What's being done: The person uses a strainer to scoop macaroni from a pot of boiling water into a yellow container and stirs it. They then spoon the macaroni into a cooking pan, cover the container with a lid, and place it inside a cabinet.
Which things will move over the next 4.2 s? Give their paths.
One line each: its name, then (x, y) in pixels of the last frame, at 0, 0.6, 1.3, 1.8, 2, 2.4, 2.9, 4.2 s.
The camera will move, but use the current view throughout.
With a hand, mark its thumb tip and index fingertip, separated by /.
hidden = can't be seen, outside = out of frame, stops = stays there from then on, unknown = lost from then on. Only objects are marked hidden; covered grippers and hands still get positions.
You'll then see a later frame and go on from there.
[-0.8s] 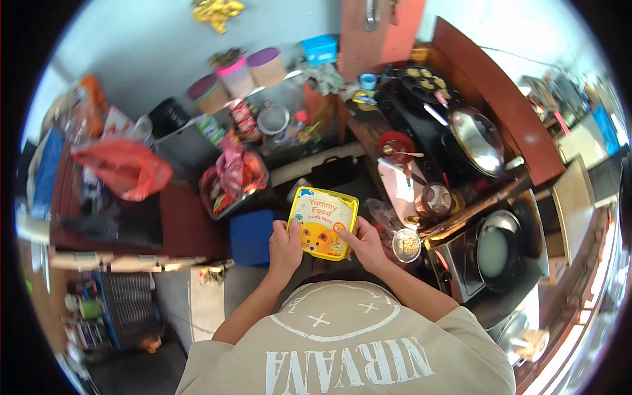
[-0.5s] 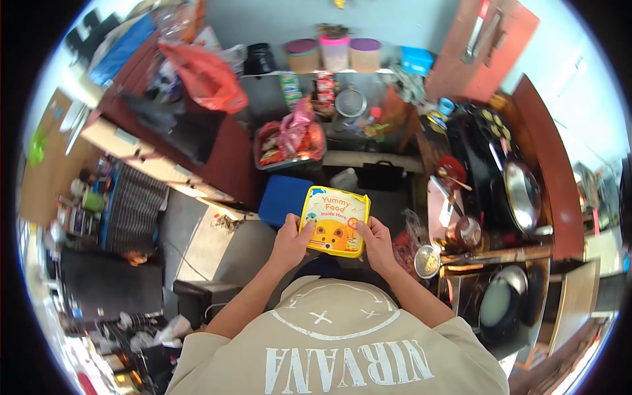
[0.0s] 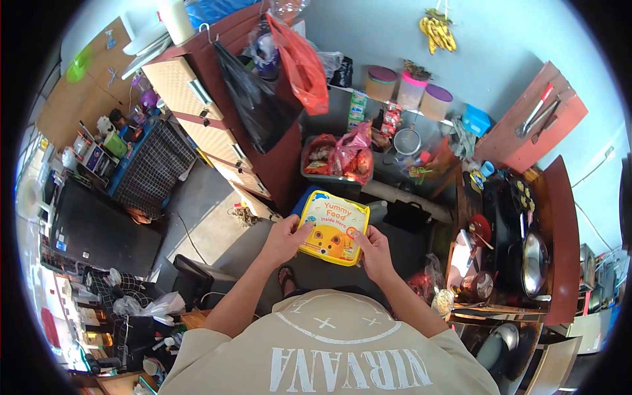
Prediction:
yellow lidded food container: (333, 228) (261, 170) (191, 124) (199, 95) (204, 91) (209, 78) (209, 78) hidden
beige woven-pattern cabinet door: (182, 89) (179, 85) (141, 123) (141, 123) (141, 123) (141, 123) (174, 97) hidden
left hand: (311, 225)/(304, 235) (197, 98)/(187, 105) (137, 158)/(132, 160) (185, 128)/(170, 109) (193, 123)/(178, 102) (186, 171)/(184, 166) (204, 143)/(187, 125) (377, 202)/(374, 196)
right hand: (354, 234)/(354, 233) (268, 171)/(269, 171) (186, 113)/(191, 119) (187, 91)/(191, 100) (194, 93)/(200, 103) (225, 208)/(228, 214) (218, 230)/(221, 241) (413, 231)/(403, 242)

